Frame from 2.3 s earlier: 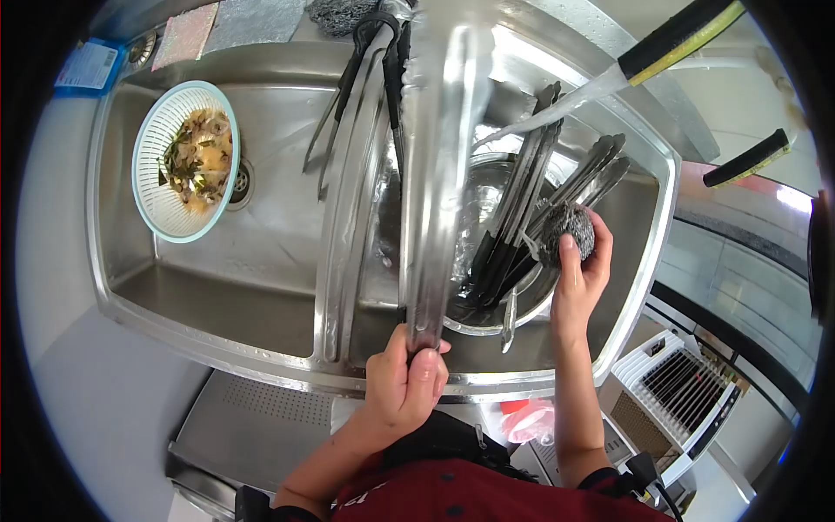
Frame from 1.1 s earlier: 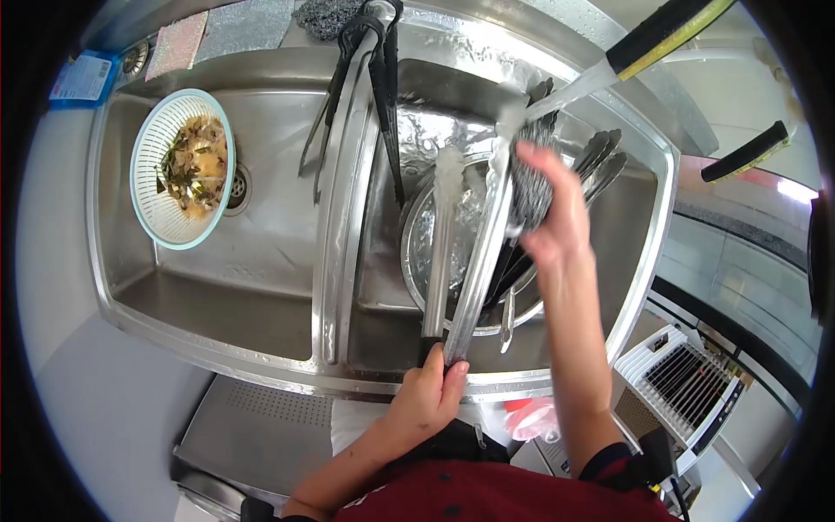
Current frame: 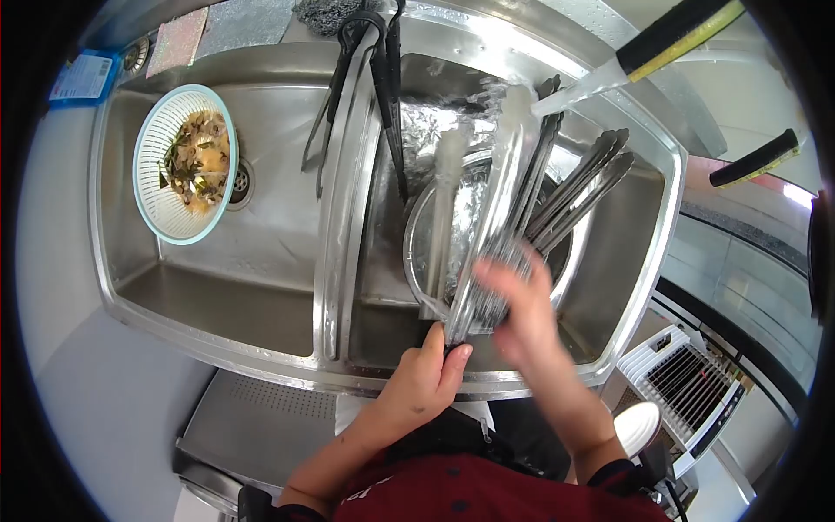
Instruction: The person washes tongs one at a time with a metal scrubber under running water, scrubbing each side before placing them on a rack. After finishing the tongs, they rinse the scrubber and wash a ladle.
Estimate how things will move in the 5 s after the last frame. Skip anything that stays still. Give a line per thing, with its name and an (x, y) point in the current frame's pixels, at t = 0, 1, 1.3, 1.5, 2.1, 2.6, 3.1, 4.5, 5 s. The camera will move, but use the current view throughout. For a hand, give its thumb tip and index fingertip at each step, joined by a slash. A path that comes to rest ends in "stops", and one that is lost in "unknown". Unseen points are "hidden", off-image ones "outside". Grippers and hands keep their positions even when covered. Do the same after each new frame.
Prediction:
steel tongs with black handle: (459, 268) (504, 260) (485, 258) (500, 282) (472, 276) (503, 290) (513, 271) (484, 275) (497, 288)
steel wool scrubber with white loop: (496, 281) (512, 251) (476, 265) (521, 173) (479, 234) (548, 180) (526, 209) (491, 236) (623, 165)
left hand: (464, 353)/(453, 345) (464, 311)/(464, 323) (454, 305)/(449, 323) (470, 330)/(464, 347) (456, 329)/(454, 354) (461, 346)/(469, 346) (468, 345)/(460, 365) (457, 347)/(457, 374) (427, 387)/(422, 386)
right hand: (483, 259)/(489, 242) (529, 229)/(515, 212) (474, 269)/(479, 224) (521, 145)/(512, 147) (468, 213)/(464, 201) (558, 152)/(551, 145) (515, 192)/(510, 188) (482, 214)/(481, 203) (652, 153)/(639, 138)

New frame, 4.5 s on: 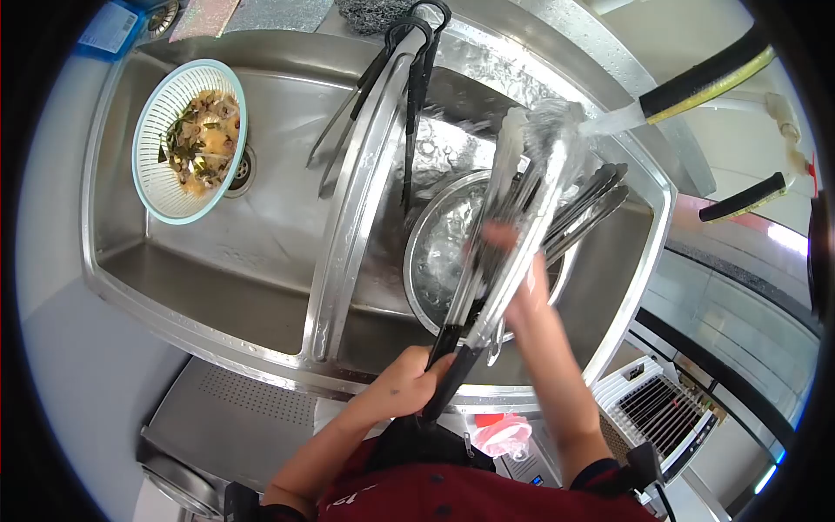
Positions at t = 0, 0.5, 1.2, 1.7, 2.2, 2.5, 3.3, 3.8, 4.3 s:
steel tongs with black handle: (485, 287) (499, 300) (479, 278) (488, 280) (485, 287) (466, 275) (445, 289) stops
steel wool scrubber with white loop: (496, 251) (623, 196) (519, 300) (510, 306) (517, 318) (490, 324) (493, 285) (556, 173) (537, 215)
left hand: (455, 355)/(451, 383) (425, 392)/(419, 391) (461, 388)/(447, 372) (462, 379)/(454, 365) (460, 381)/(457, 376) (456, 370)/(449, 365) (439, 376)/(426, 369) (443, 378)/(422, 360) (439, 376)/(417, 360)
right hand: (490, 229)/(488, 219) (650, 187)/(639, 173) (555, 282)/(518, 262) (540, 292)/(517, 263) (549, 304)/(517, 277) (481, 326)/(496, 292) (479, 261)/(467, 234) (551, 145)/(533, 143) (534, 181)/(520, 168)

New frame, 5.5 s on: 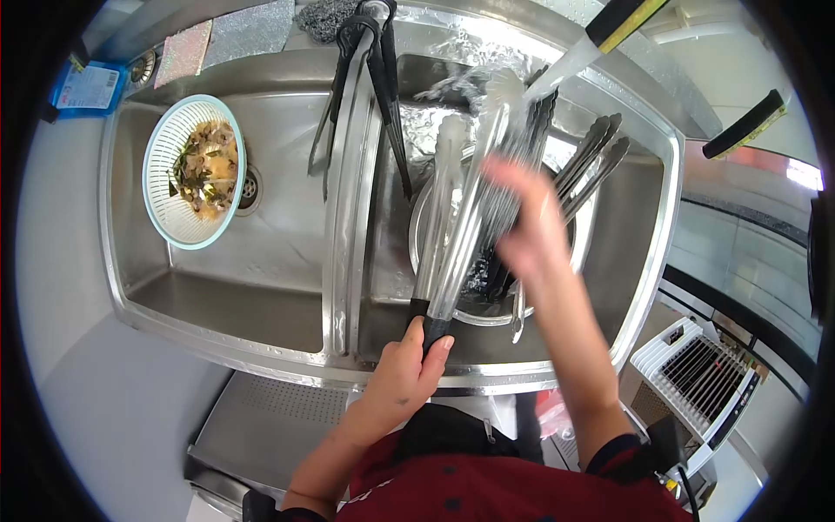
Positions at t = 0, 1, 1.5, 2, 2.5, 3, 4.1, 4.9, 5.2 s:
steel tongs with black handle: (446, 261) (511, 286) (606, 173) (270, 120) (255, 61) (363, 119) (352, 120) stops
steel wool scrubber with white loop: (500, 206) hidden hidden (505, 303) (480, 259) (469, 241) (510, 242) (483, 256) (466, 273)
left hand: (450, 343)/(433, 345) (485, 353)/(481, 306) (548, 48)/(545, 47) unknown
right hand: (492, 168)/(481, 158) (621, 326)/(636, 313) (656, 240)/(668, 240) (572, 252)/(604, 220) (535, 305)/(543, 296) (451, 266)/(463, 234) (495, 262)/(518, 218) (486, 267)/(515, 242) (465, 293)/(489, 243)

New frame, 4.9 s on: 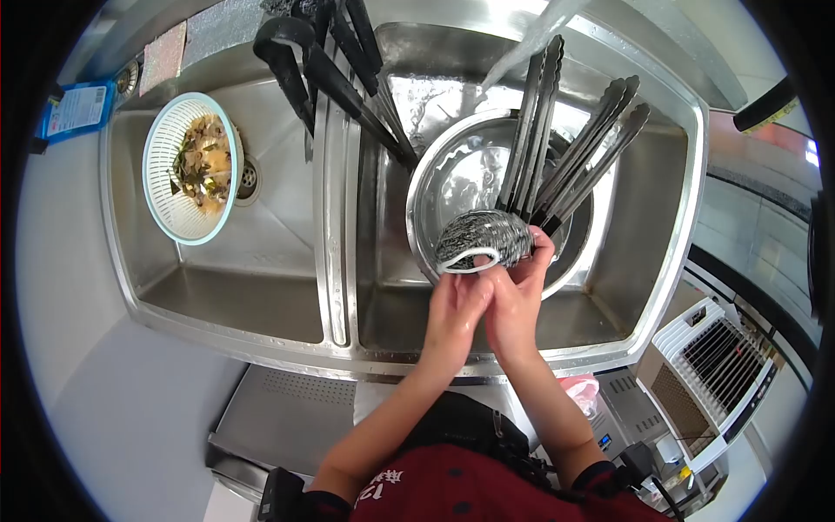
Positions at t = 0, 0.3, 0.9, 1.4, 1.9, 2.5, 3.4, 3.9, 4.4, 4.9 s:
steel wool scrubber with white loop: (483, 241) (464, 262) (466, 312) (458, 284) (463, 279) (450, 267) (451, 261) (453, 266) (452, 256) (489, 269)
left hand: (485, 283)/(474, 253) (458, 248)/(453, 222) (479, 303)/(482, 275) (454, 261)/(444, 246) (466, 271)/(450, 251) (448, 258)/(434, 240) (441, 248)/(439, 233) (455, 250)/(445, 252) (428, 235)/(433, 242) (473, 167)/(478, 192)
right hand: (487, 255)/(522, 224) (464, 283)/(491, 226) (506, 204)/(499, 213) (454, 292)/(475, 244) (482, 265)/(484, 245) (454, 269)/(469, 238) (451, 260)/(467, 232) (467, 235)/(471, 236) (457, 253)/(464, 242) (490, 272)/(493, 234)

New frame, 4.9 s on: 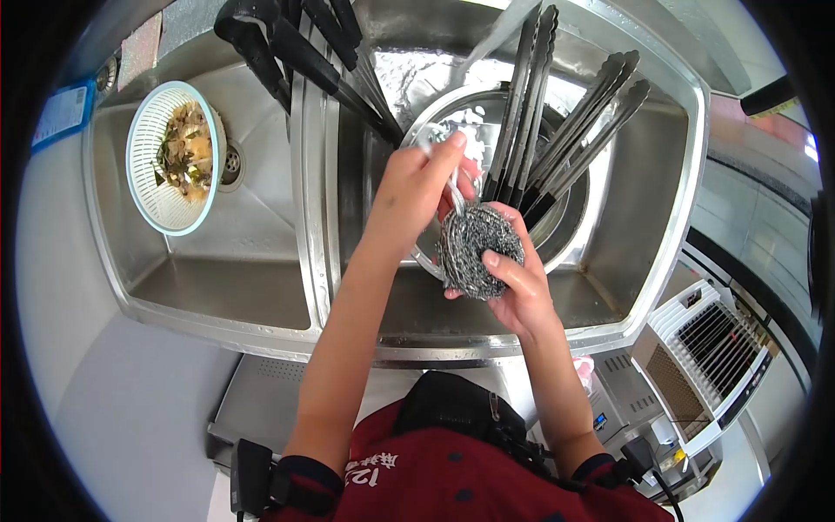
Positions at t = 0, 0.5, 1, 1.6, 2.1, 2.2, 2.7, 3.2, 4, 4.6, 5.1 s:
steel wool scrubber with white loop: (479, 251) (576, 244) (596, 260) (581, 257) (558, 292) (554, 280) (487, 228) (505, 192) (524, 96) (509, 88) (509, 60)
steel tongs with black handle: (521, 137) (521, 137) (521, 137) (507, 160) (541, 266) (542, 271) (510, 219) (536, 251) (534, 268) (514, 248) (503, 229)
left hand: (461, 141)/(467, 168) (474, 183)/(464, 162) (501, 188)/(488, 172) (515, 209)/(499, 201) (471, 305)/(476, 304) (474, 322)/(482, 327) (456, 281)/(460, 299) (472, 315)/(472, 333) (460, 346)/(458, 368) (453, 320)/(451, 344) (464, 303)/(459, 328)
right hand: (481, 254)/(483, 212) (609, 241)/(580, 211) (619, 261)/(607, 238) (611, 257)/(592, 233) (575, 266)/(544, 271) (578, 260)/(540, 260) (497, 230)/(503, 188) (503, 156)/(487, 148) (500, 71)/(485, 84) (493, 58)/(484, 56) (498, 32)/(487, 45)

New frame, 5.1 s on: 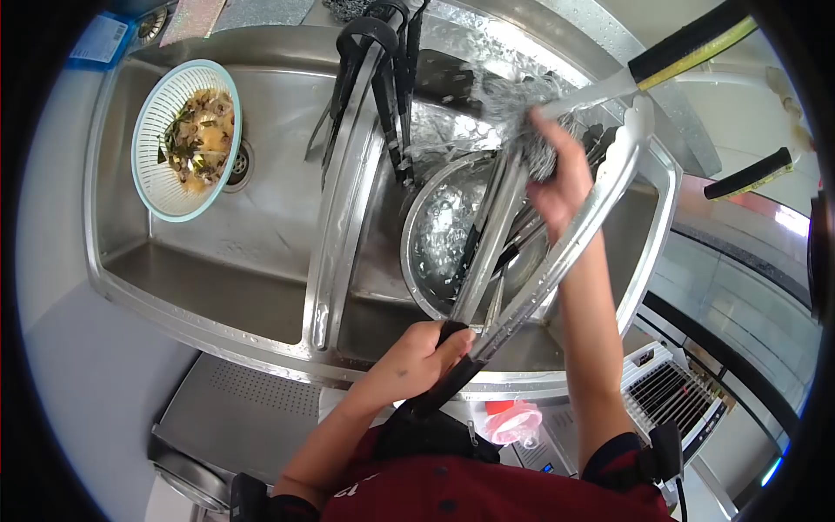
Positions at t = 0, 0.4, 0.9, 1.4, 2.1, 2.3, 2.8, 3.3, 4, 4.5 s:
steel wool scrubber with white loop: (538, 144) (521, 189) (539, 148) (606, 135) (529, 255) (594, 154) (516, 241) (611, 280) (517, 200) (529, 157)
steel tongs with black handle: (509, 274) (516, 287) (514, 285) (507, 292) (483, 264) (493, 272) (488, 254) (519, 287) (512, 268) (507, 288)
left hand: (469, 330)/(460, 353) (475, 344)/(464, 356) (465, 361)/(454, 375) (438, 354)/(425, 358) (462, 352)/(440, 331) (470, 365)/(453, 346) (479, 342)/(458, 332) (458, 321)/(472, 321) (467, 304)/(460, 329) (458, 338)/(450, 367)
right hand: (537, 121)/(522, 126) (516, 162)/(502, 170) (532, 119)/(523, 126) (627, 112)/(612, 107) (502, 243)/(519, 218) (583, 130)/(565, 126) (500, 219)/(491, 212) (612, 270)/(587, 226) (509, 185)/(498, 173) (528, 128)/(518, 130)

